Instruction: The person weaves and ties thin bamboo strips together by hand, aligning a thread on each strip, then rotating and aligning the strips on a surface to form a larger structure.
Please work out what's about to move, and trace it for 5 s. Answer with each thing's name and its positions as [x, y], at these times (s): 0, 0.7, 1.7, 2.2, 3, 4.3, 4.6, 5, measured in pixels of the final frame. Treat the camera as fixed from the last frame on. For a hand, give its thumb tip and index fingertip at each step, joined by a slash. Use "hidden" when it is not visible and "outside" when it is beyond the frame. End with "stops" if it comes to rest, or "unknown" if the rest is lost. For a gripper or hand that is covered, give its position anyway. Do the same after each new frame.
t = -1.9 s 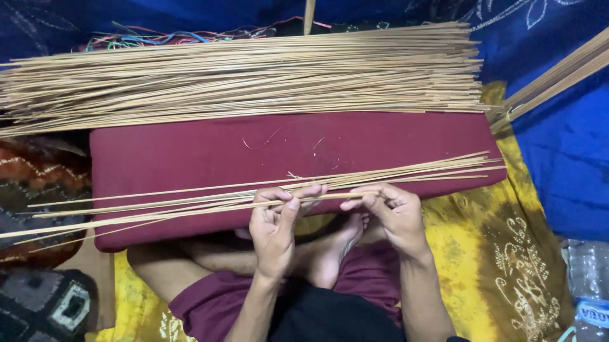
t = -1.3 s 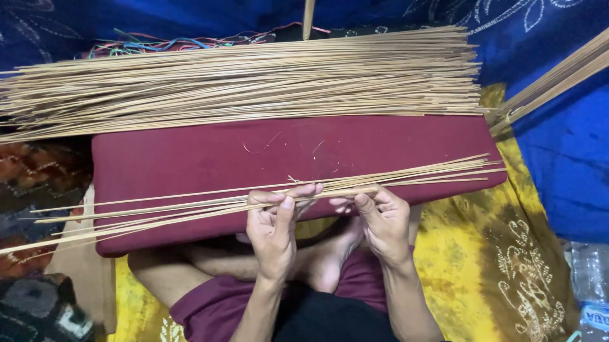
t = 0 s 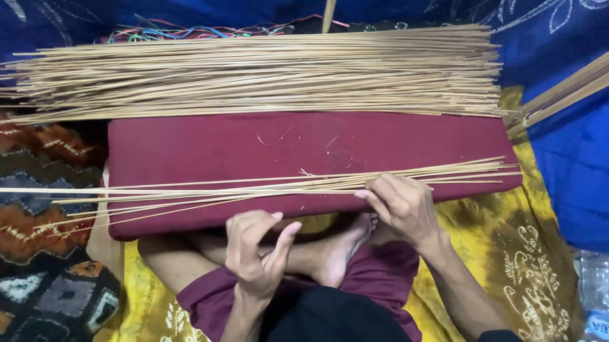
thin bamboo strip: [205, 192] [271, 187] hidden hidden hidden hidden hidden hidden
thin bamboo strip: hidden hidden hidden [287, 111] [357, 172] [469, 237] [492, 202] [519, 211]
left hand: [297, 222]/[277, 216] [242, 199]/[237, 175] [240, 125]/[242, 115] [153, 111]/[172, 98] [207, 177]/[238, 182] [277, 191]/[288, 191] [292, 192]/[300, 193] [281, 200]/[296, 219]
right hand: [360, 190]/[371, 190] [442, 172]/[445, 164] [334, 85]/[329, 83] [403, 109]/[407, 104] [402, 160]/[385, 169] [376, 202]/[364, 200] [397, 181]/[380, 187] [386, 184]/[367, 192]

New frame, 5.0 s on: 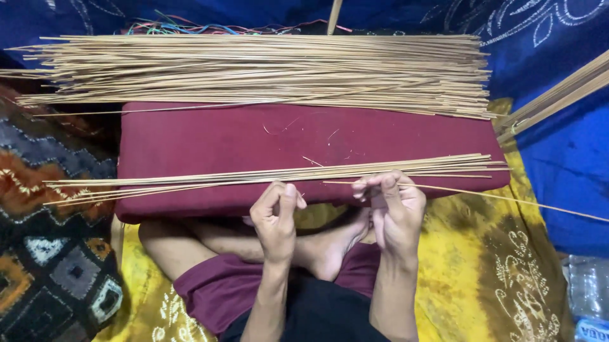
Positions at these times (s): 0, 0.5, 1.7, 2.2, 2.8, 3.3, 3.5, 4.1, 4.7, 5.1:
thin bamboo strip: [514, 199] [488, 203] [490, 206] [478, 204] [461, 197] [459, 200] [457, 193] [465, 184] [456, 194] [453, 197]
left hand: [292, 185]/[305, 205] [309, 182]/[312, 187] [309, 201]/[328, 183] [302, 180]/[313, 183] [293, 184]/[307, 184] [294, 179]/[304, 177] [311, 184]/[314, 186] [328, 193]/[330, 193] [309, 180]/[317, 183] [313, 178]/[319, 185]
right hand: [391, 175]/[372, 183] [365, 186]/[350, 195] [377, 186]/[360, 195] [365, 190]/[352, 195] [357, 188]/[345, 190] [358, 190]/[347, 192] [358, 190]/[347, 193] [376, 180]/[363, 189] [358, 187]/[349, 189] [350, 187]/[345, 188]

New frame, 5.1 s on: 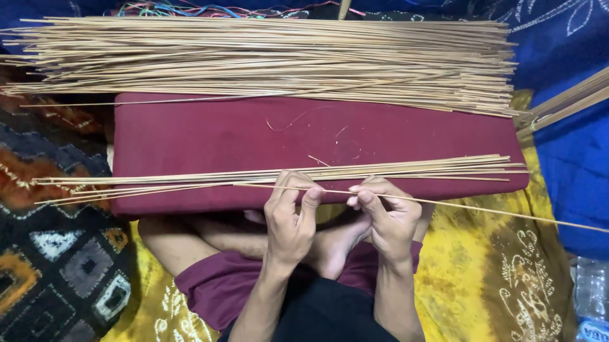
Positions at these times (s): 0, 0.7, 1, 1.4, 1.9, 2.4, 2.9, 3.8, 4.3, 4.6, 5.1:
thin bamboo strip: [471, 208] [459, 188] [457, 189] [448, 195] [440, 220] [444, 196] [439, 197] [432, 198] [420, 189] [393, 188] [380, 196]
left hand: [318, 184]/[325, 190] [325, 191]/[313, 192] [325, 188]/[316, 194] [330, 193]/[308, 198] [319, 190]/[287, 196] [334, 202]/[300, 200] [307, 187]/[291, 192] [312, 186]/[316, 191] [320, 187]/[313, 184] [313, 181]/[305, 181] [305, 178]/[299, 182]
right hand: [358, 191]/[352, 192] [365, 189]/[358, 189] [375, 190]/[362, 189] [381, 191]/[361, 197] [362, 206]/[344, 205] [371, 197]/[349, 200] [353, 197]/[334, 202] [368, 192]/[358, 193] [370, 186]/[360, 189] [375, 186]/[364, 188] [360, 199]/[354, 196]

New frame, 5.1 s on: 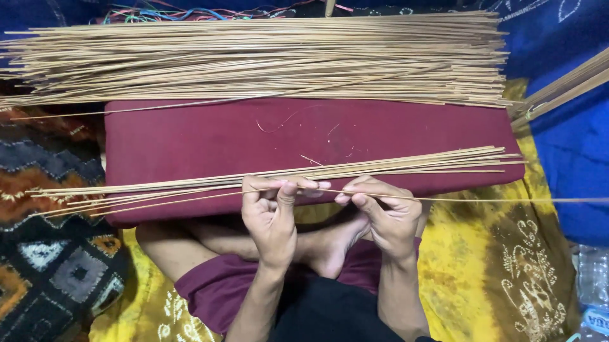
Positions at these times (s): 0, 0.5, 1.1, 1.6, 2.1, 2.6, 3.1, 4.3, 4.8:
thin bamboo strip: [371, 194] [370, 188] [387, 184] [390, 189] [384, 187] [337, 191] [333, 195] [324, 193] [316, 188]
left hand: [294, 178]/[288, 183] [314, 185]/[291, 187] [326, 194]/[312, 198] [311, 184]/[301, 194] [302, 181]/[292, 190] [317, 187]/[300, 189] [318, 191]/[306, 193] [313, 186]/[305, 192] [318, 183]/[305, 180]
right hand: [352, 197]/[345, 194] [359, 187]/[355, 190] [350, 185]/[340, 195] [336, 190]/[330, 196] [330, 195]/[335, 188] [334, 195]/[342, 191] [351, 190]/[346, 193] [338, 196]/[340, 195] [348, 184]/[345, 188]

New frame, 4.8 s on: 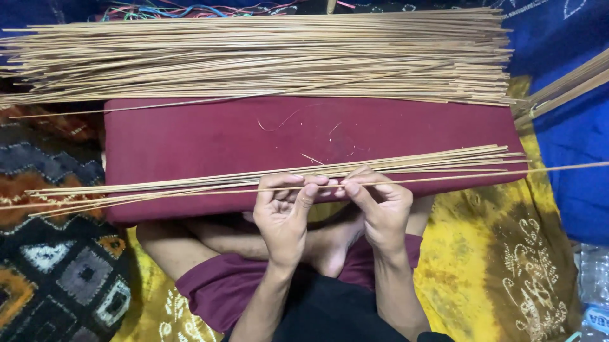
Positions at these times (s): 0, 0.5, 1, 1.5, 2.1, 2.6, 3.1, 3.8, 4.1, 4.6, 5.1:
thin bamboo strip: [314, 187] [315, 188] [316, 189] [313, 190] [308, 192] [284, 194] [290, 206] [270, 196] [258, 194] [249, 201] [254, 200]
left hand: [315, 183]/[302, 179] [323, 189]/[309, 186] [315, 189]/[300, 189] [316, 195]/[305, 189] [309, 186]/[305, 188] [310, 187]/[297, 191] [328, 193]/[311, 201] [311, 187]/[295, 188] [296, 186]/[284, 190] [318, 190]/[302, 193] [296, 190]/[287, 194]
right hand: [346, 183]/[343, 187] [352, 181]/[348, 190] [366, 180]/[354, 186] [366, 188]/[358, 187] [350, 192]/[348, 194] [366, 184]/[354, 185] [374, 180]/[359, 193] [369, 187]/[362, 190] [386, 181]/[376, 187] [363, 184]/[360, 193] [346, 200]/[349, 196]

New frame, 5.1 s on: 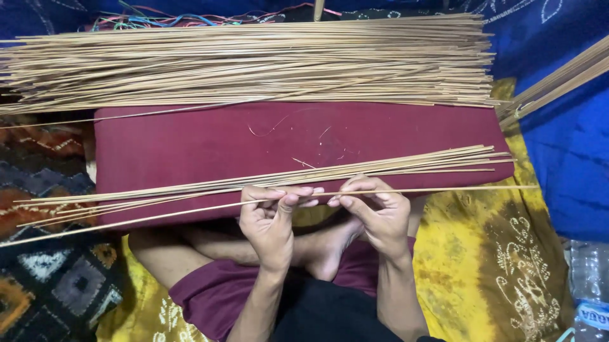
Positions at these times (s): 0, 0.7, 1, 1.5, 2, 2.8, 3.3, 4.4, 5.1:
thin bamboo strip: [247, 202] [257, 212] [267, 212] [265, 197] [262, 194] [234, 199] [221, 199] [200, 206] [191, 204]
left hand: [289, 192]/[280, 196] [302, 200]/[290, 204] [303, 202]/[290, 206] [283, 187]/[275, 192] [294, 184]/[286, 188] [302, 188]/[284, 185] [296, 186]/[282, 182] [287, 186]/[276, 192] [294, 188]/[284, 187]
right hand: [340, 201]/[342, 197] [353, 191]/[338, 199] [349, 197]/[332, 204] [341, 201]/[333, 193] [381, 183]/[341, 192] [362, 183]/[358, 172] [383, 175]/[367, 184] [330, 203]/[338, 194] [385, 174]/[366, 186]

